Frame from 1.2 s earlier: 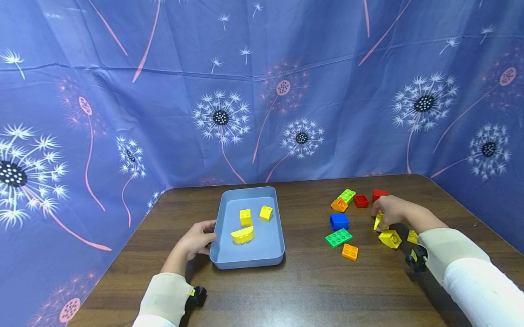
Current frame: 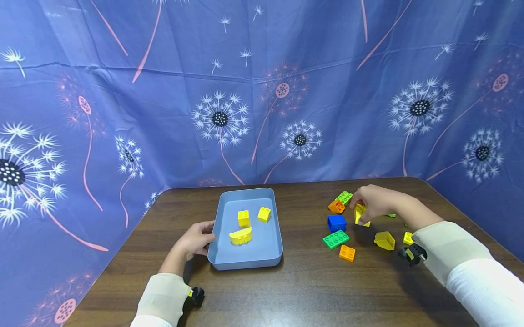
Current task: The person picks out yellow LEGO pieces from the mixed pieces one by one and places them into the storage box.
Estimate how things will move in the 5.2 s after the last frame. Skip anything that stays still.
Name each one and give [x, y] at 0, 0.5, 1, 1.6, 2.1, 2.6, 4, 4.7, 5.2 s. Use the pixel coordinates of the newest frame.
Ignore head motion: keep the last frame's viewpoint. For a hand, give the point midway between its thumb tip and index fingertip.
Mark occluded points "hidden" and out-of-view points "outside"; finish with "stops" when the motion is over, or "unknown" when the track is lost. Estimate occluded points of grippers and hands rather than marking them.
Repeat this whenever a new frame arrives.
yellow curved LEGO brick: [361, 215] [346, 214] [321, 211] [296, 208] [271, 211] [261, 220] [260, 231] stops
right hand: [360, 219] [346, 219] [323, 216] [295, 212] [271, 215] [259, 222] [265, 224] [291, 219] [305, 225]

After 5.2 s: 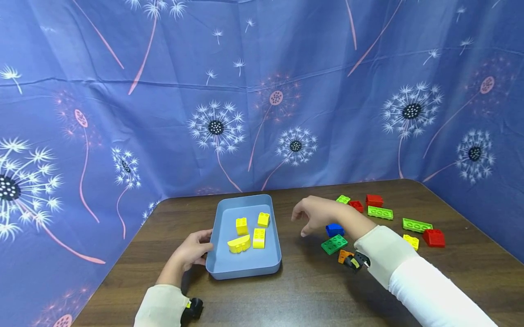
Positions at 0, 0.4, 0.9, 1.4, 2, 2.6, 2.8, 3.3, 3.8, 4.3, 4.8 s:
yellow sloped LEGO brick: [382, 243] [382, 243] [382, 243] [382, 243] [382, 245] [382, 242] [379, 240] [365, 229] [350, 221] [313, 216] [268, 225]
right hand: [303, 231] [322, 231] [344, 230] [375, 235] [382, 242] [386, 245] [382, 243] [369, 231] [351, 220] [314, 216] [270, 229]

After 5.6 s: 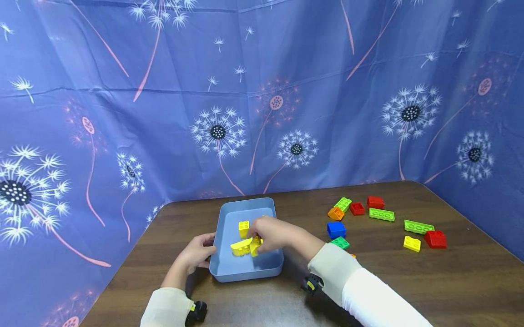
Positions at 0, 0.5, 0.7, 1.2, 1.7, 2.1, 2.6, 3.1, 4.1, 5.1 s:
yellow sloped LEGO brick: [255, 246] [259, 252] [260, 256] stops
right hand: [257, 249] [262, 256] [263, 260] [266, 257] [286, 235] [320, 224] [363, 224] [392, 231] [413, 248] [416, 247]

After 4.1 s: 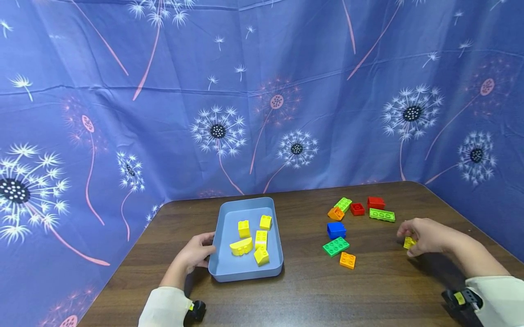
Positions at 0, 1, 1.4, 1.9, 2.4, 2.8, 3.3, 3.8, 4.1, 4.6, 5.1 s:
small flat yellow LEGO brick: [410, 243] [408, 242] [396, 238] [377, 232] [353, 225] [329, 217] [309, 211] [281, 208] [266, 209] [236, 223] hidden
right hand: [413, 249] [416, 248] [402, 245] [381, 238] [355, 230] [332, 223] [312, 218] [285, 215] [269, 214] [238, 229] unknown

